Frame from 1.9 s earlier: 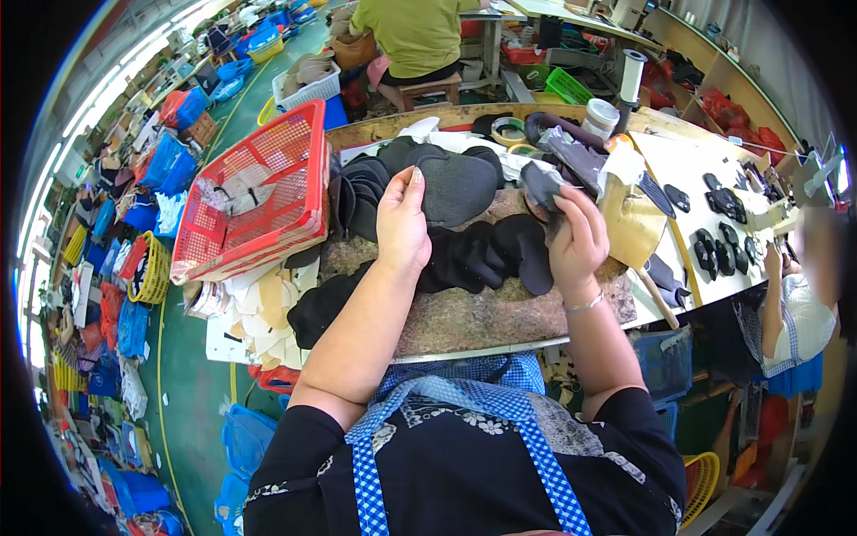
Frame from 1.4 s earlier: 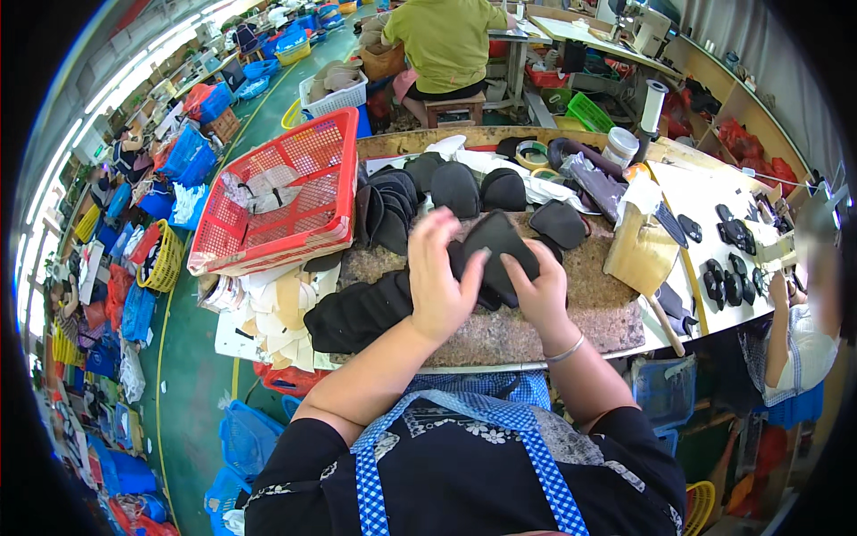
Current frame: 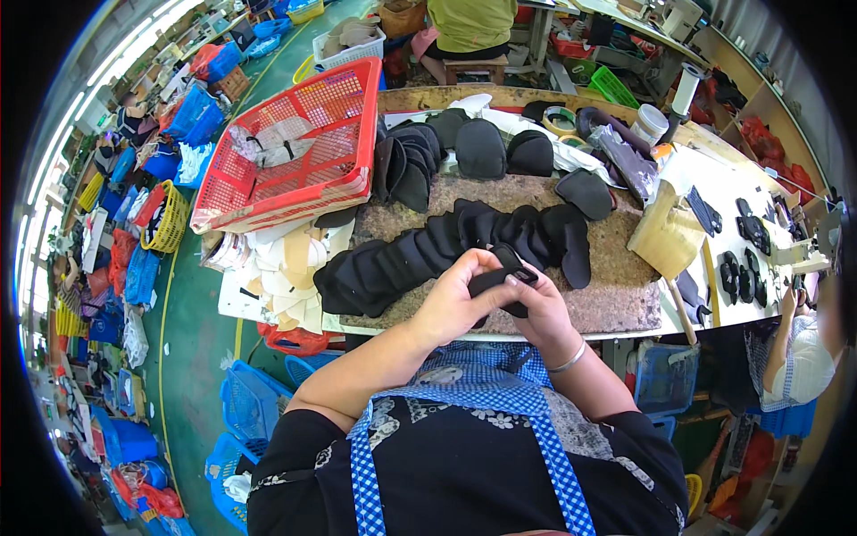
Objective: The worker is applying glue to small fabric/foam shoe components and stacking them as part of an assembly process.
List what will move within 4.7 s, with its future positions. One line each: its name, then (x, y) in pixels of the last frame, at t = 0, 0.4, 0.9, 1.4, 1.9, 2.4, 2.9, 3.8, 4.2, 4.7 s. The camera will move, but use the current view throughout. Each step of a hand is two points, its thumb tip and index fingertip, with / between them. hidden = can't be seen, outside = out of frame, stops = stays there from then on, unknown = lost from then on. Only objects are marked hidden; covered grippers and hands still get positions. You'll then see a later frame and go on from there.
black shoe tongue with white logo: (501, 283) (491, 285) (485, 312) (484, 317) (486, 326) (489, 321) (489, 331) (498, 303) (498, 309) (501, 319)
left hand: (506, 282)/(505, 269) (473, 250)/(473, 252) (482, 258)/(485, 260) (475, 271)/(474, 270) (475, 280)/(474, 276) (485, 269)/(484, 272) (499, 266)/(495, 272) (478, 298)/(481, 270) (476, 306)/(477, 285) (479, 304)/(481, 289)
right hand: (510, 280)/(498, 257) (508, 282)/(497, 267) (493, 310)/(478, 303) (490, 326)/(483, 316) (492, 344)/(479, 328) (491, 365)/(485, 338) (515, 379)/(477, 326) (525, 301)/(516, 294) (513, 305)/(503, 287) (525, 292)/(515, 287)

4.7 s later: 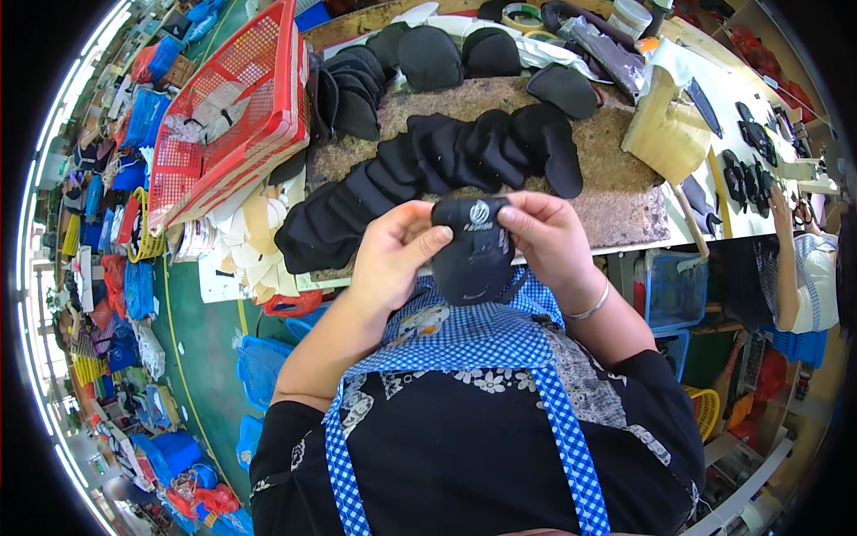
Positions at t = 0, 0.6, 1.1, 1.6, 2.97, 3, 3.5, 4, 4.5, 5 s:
black shoe tongue with white logo: (473, 249) (467, 243) (562, 162) (569, 154) stops
black shoe tongue with white logo: (564, 88) (564, 88) (564, 88) (568, 75) (467, 256) (466, 256) (459, 259) (456, 260) (460, 276) (461, 237)
left hand: (448, 234)/(449, 215) (441, 267)/(453, 251) (445, 210)/(457, 194) (496, 222)/(507, 202) (445, 199)/(450, 205) (442, 199)/(447, 204) (436, 205)/(437, 204) (447, 191)/(445, 199) (462, 174)/(458, 182) (460, 229)/(456, 192)
right hand: (502, 211)/(490, 206) (496, 272)/(492, 262) (561, 168)/(574, 142) (567, 89)/(586, 65) (468, 267)/(453, 257) (466, 267)/(454, 257) (467, 268)/(452, 263) (468, 276)/(452, 257) (485, 312)/(447, 264) (502, 214)/(474, 207)

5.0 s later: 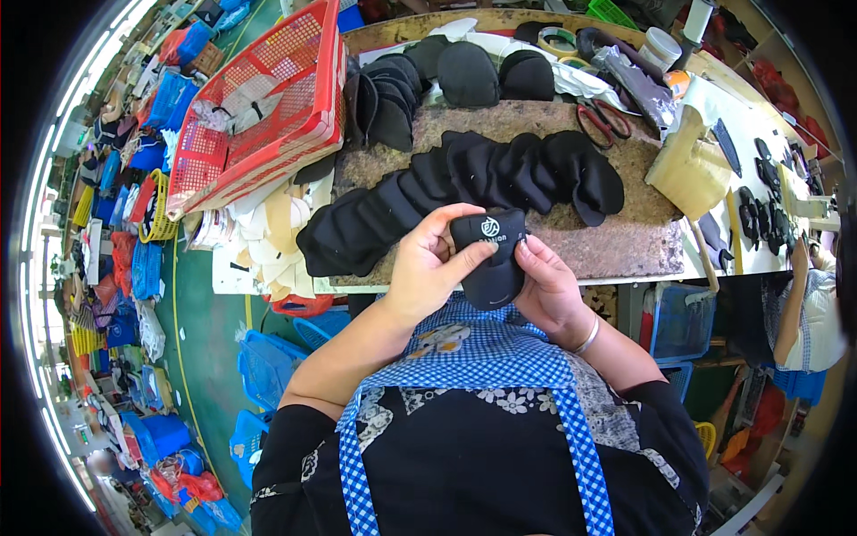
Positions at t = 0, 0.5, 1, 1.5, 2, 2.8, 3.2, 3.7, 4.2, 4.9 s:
black shoe tongue with white logo: (489, 257) (482, 265) (489, 263) (601, 183) (609, 174) (648, 176) (648, 176) (648, 176) (623, 208) (584, 244)
thin metal blade tool: hidden hidden hidden hidden hidden (581, 190) (626, 213) (606, 219) stops
stack of dark grey foam pads: (384, 100) (384, 100) (384, 100) (384, 100) (357, 91) stops
left hand: (486, 249)/(485, 212) (477, 249)/(471, 234) (453, 294)/(468, 278) (442, 133)/(446, 117) (422, 87)/(423, 81) (529, 198)/(521, 194) (574, 190)/(573, 150) (561, 200)/(568, 165) (543, 224)/(568, 212) (513, 252)/(553, 227)
right hand: (527, 238)/(499, 229) (505, 240)/(493, 237) (509, 290)/(492, 269) (587, 219)/(601, 185) (583, 223)/(598, 190) (594, 238)/(615, 212) (630, 216)/(633, 213) (609, 223)/(610, 211) (600, 220)/(602, 211) (607, 216)/(602, 214)

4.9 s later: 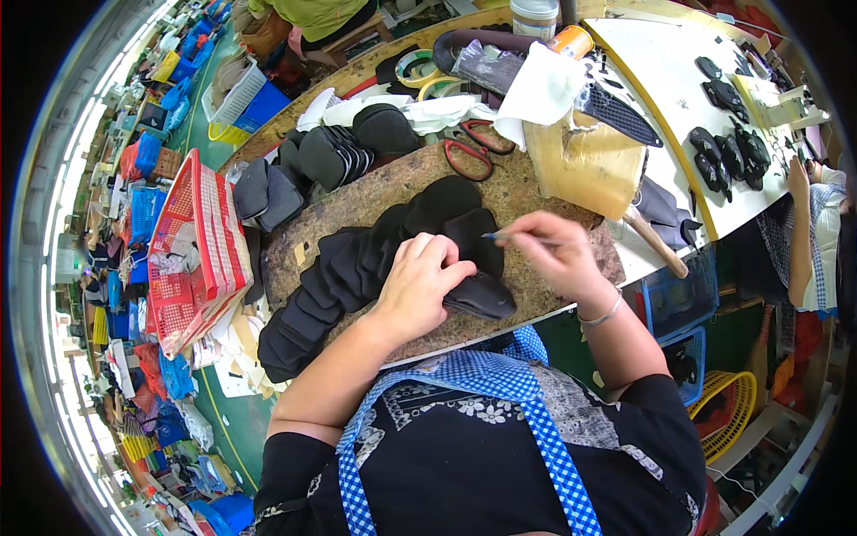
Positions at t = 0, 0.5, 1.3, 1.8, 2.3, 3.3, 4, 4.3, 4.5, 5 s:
black shoe tongue with white logo: (471, 241) (471, 241) (443, 270) (188, 278) (189, 302) (189, 302) hidden hidden hidden hidden
black shoe tongue with white logo: (478, 293) (469, 287) (437, 250) (186, 273) (187, 300) (187, 300) hidden hidden hidden hidden
thin metal blade tool: (520, 239) (503, 261) (491, 228) (483, 207) (478, 205) (517, 164) (451, 215) (499, 174) (445, 234) (472, 203)
bunch of black shoe tongues: hidden hidden hidden (426, 221) (435, 225) (279, 124) (205, 269) stops
bunch of black shoe tongues: hidden hidden hidden hidden hidden (395, 250) (416, 232) (394, 209) (381, 210) (414, 232)
left hand: (443, 300)/(469, 267) (444, 287)/(454, 262) (441, 262)/(427, 229) (168, 262)/(143, 272) (432, 277)/(429, 238) (291, 195)/(283, 173) (422, 263)/(414, 235) (407, 239)/(397, 222) (392, 234)/(378, 224) (425, 269)/(408, 245)
right hand: (519, 238)/(513, 238) (500, 259)/(493, 254) (492, 222)/(479, 217) (465, 208)/(463, 204) (462, 211)/(465, 207) (519, 163)/(513, 167) (443, 221)/(442, 213) (452, 193)/(452, 194) (434, 238)/(434, 232) (453, 220)/(453, 221)

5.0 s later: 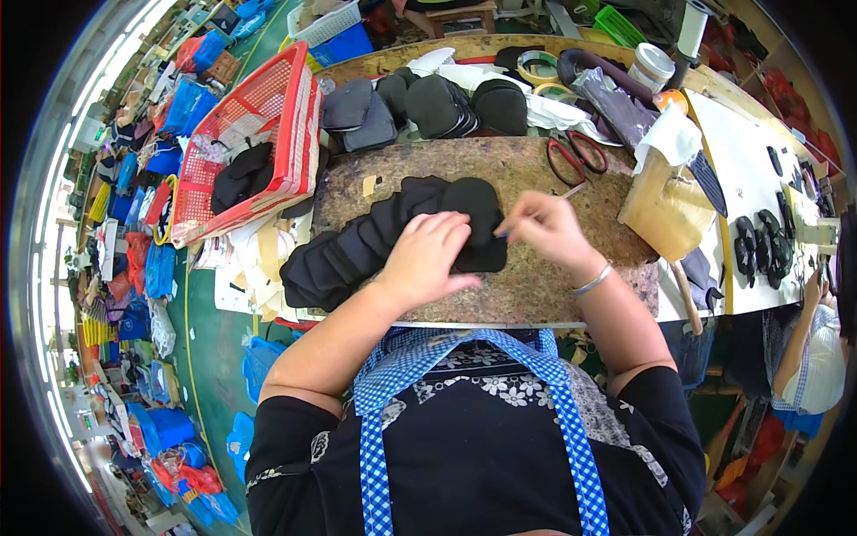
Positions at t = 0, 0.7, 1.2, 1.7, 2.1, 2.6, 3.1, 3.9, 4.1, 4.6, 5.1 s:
thin metal blade tool: (540, 212) (537, 205) (510, 224) (471, 228) (476, 233) (487, 206) (518, 196) (566, 183) (561, 179) (458, 214) (479, 212)
bunch of black shoe tongues: (473, 217) (244, 165) (254, 170) (254, 170) (254, 170) (254, 170) (254, 170) (254, 170) hidden hidden hidden
bunch of black shoe tongues: hidden (464, 216) (465, 220) (471, 266) (471, 270) (471, 266) (478, 260) (454, 196) (258, 115) (262, 160) (262, 160)
left hand: (471, 256)/(465, 227) (324, 167)/(307, 145) (455, 260)/(456, 233) (446, 295)/(448, 281) (453, 300)/(449, 284) (454, 258)/(448, 213) (466, 255)/(464, 238) (432, 237)/(400, 189) (269, 129)/(238, 122) (416, 232)/(405, 211) (420, 244)/(412, 216)
right hand: (515, 220)/(515, 221) (509, 207)/(506, 201) (494, 225)/(495, 220) (462, 233)/(463, 226) (469, 233)/(469, 230) (478, 211)/(477, 206) (519, 168)/(511, 161) (546, 158)/(538, 155) (537, 160)/(530, 158) (446, 214)/(448, 207) (449, 222)/(449, 217)

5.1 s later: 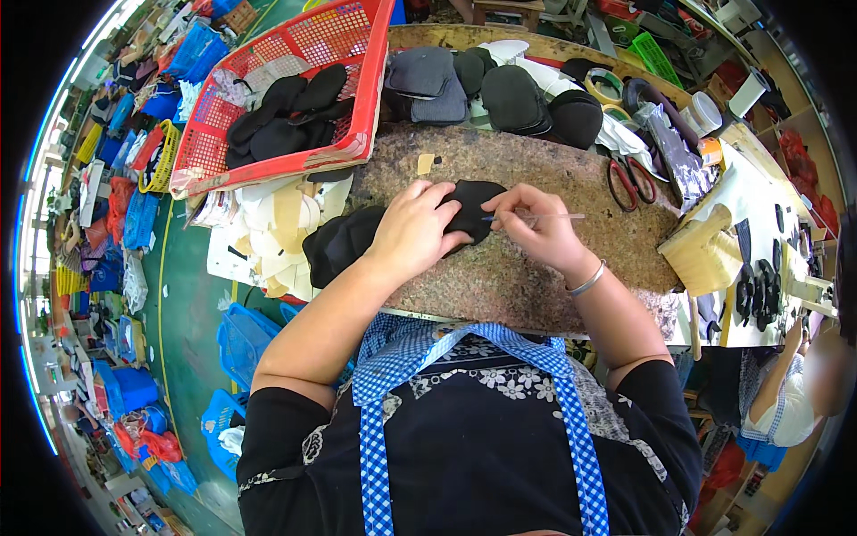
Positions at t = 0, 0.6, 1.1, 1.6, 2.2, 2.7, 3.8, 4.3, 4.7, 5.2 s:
thin metal blade tool: (533, 217) (500, 228) (627, 198) (481, 230) (464, 236) (472, 238) (580, 193) (443, 260) (436, 264) (425, 253)
bunch of black shoe tongues: (471, 210) (467, 201) (470, 90) (303, 104) (303, 104) (303, 104) hidden hidden hidden hidden
bunch of black shoe tongues: hidden hidden (436, 236) (437, 230) (447, 270) (443, 276) (346, 107) (294, 105) stops
black shoe tongue: hidden hidden hidden hidden hidden hidden (376, 253) (376, 253) (375, 259) (394, 295)
left hand: (460, 237)/(457, 206) (454, 223)/(450, 198) (413, 144)/(416, 109) (432, 278)/(430, 249) (433, 285)/(433, 263) (422, 289)/(417, 252) (324, 142)/(295, 137) (384, 265)/(368, 231) (388, 270)/(374, 235) (394, 297)/(391, 272)
right hand: (500, 220)/(500, 215) (489, 230)/(491, 223) (595, 163)/(588, 163) (470, 235)/(472, 228) (458, 235)/(458, 232) (463, 235)/(467, 234) (549, 174)/(544, 176) (424, 261)/(423, 254) (426, 263)/(424, 259) (419, 262)/(415, 256)

